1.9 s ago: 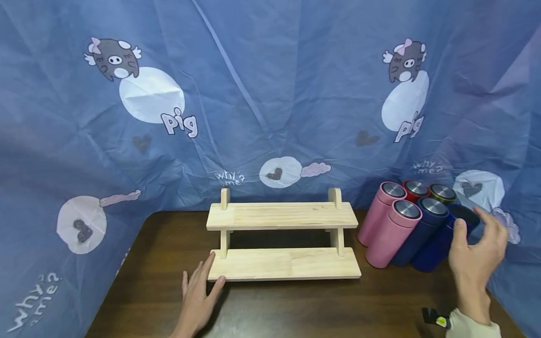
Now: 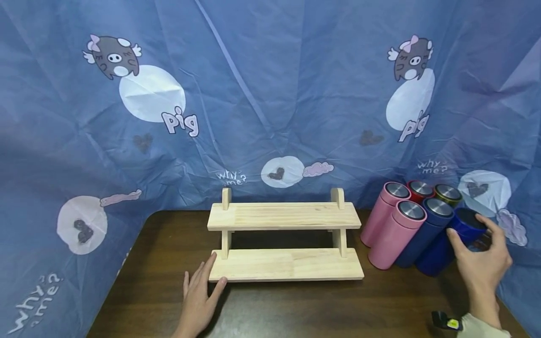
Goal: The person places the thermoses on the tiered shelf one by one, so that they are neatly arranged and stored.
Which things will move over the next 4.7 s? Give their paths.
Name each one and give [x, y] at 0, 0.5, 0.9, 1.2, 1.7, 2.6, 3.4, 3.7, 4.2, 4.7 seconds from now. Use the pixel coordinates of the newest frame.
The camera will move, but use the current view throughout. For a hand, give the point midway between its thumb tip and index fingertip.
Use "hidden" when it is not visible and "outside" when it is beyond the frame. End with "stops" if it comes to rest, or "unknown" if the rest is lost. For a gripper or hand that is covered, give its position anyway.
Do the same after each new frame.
glossy royal blue thermos with black top: [448, 242] [460, 241] [466, 241] [463, 243] [436, 245] [385, 242] [340, 218] [326, 210] [304, 196] [280, 187]
right hand: [453, 219] [468, 217] [480, 216] [479, 217] [447, 217] [389, 216] [342, 193] [326, 182] [302, 167] [277, 160]

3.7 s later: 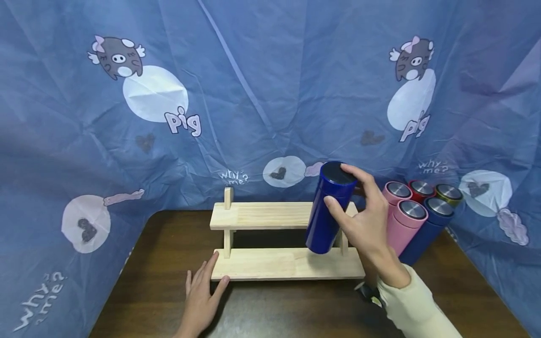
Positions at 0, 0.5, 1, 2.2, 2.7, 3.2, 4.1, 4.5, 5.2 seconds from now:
glossy royal blue thermos with black top: [328, 208] [306, 195] [282, 186] [254, 181] [248, 180] stops
right hand: [328, 181] [304, 166] [280, 159] [253, 157] [245, 154] [245, 153] [269, 167] [279, 175] [303, 194]

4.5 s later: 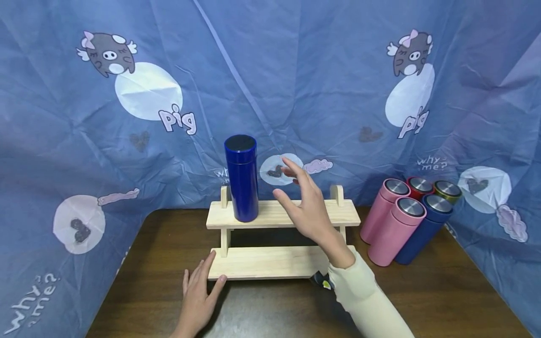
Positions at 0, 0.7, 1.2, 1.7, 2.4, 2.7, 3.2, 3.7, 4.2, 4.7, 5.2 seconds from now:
right hand: [275, 174] [300, 193] [313, 204] [327, 215] [363, 206] [381, 202] [409, 197] [432, 196] [438, 201] [435, 204] [427, 207]

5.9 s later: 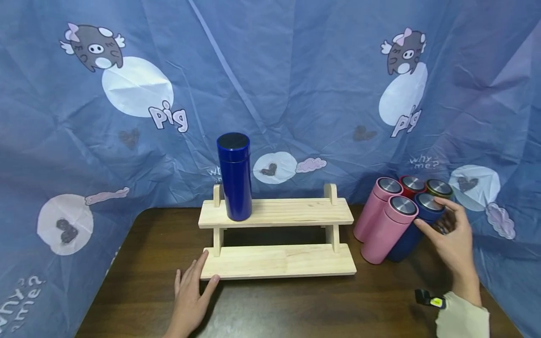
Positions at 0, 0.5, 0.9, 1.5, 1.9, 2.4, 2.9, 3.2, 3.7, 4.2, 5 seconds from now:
matte navy thermos with silver top: [416, 228] [416, 228] [416, 228] [424, 231] [434, 229] [440, 232] [424, 236] [411, 237] [393, 235] [374, 235] [350, 223]
right hand: [415, 207] [415, 207] [417, 208] [431, 209] [443, 208] [450, 210] [435, 213] [421, 213] [402, 213] [380, 212] [357, 194]

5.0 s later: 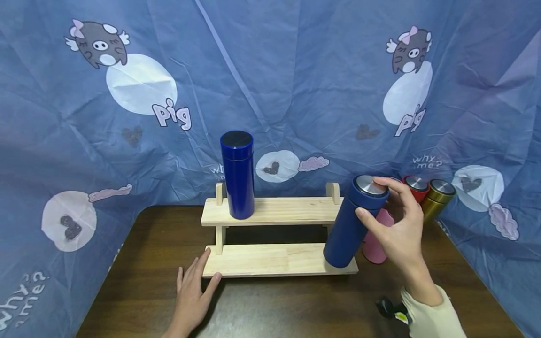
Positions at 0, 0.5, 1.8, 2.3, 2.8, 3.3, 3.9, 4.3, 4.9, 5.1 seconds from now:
matte navy thermos with silver top: [353, 223] [338, 202] [293, 176] [286, 174] stops
right hand: [361, 193] [345, 172] [293, 150] [285, 147] [285, 147] [289, 147] [299, 155] [308, 170] [324, 193] [327, 202]

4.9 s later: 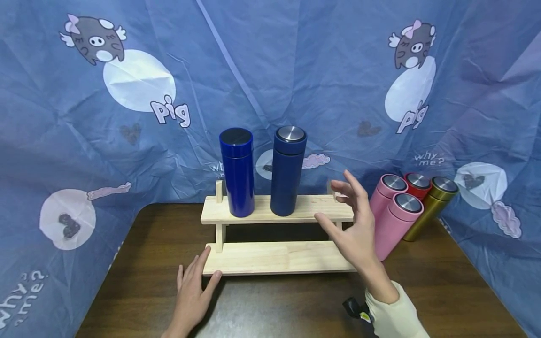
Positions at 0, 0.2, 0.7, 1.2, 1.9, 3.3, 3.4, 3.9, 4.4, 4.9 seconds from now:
right hand: [325, 192] [328, 200] [340, 208] [363, 205] [390, 205] stops

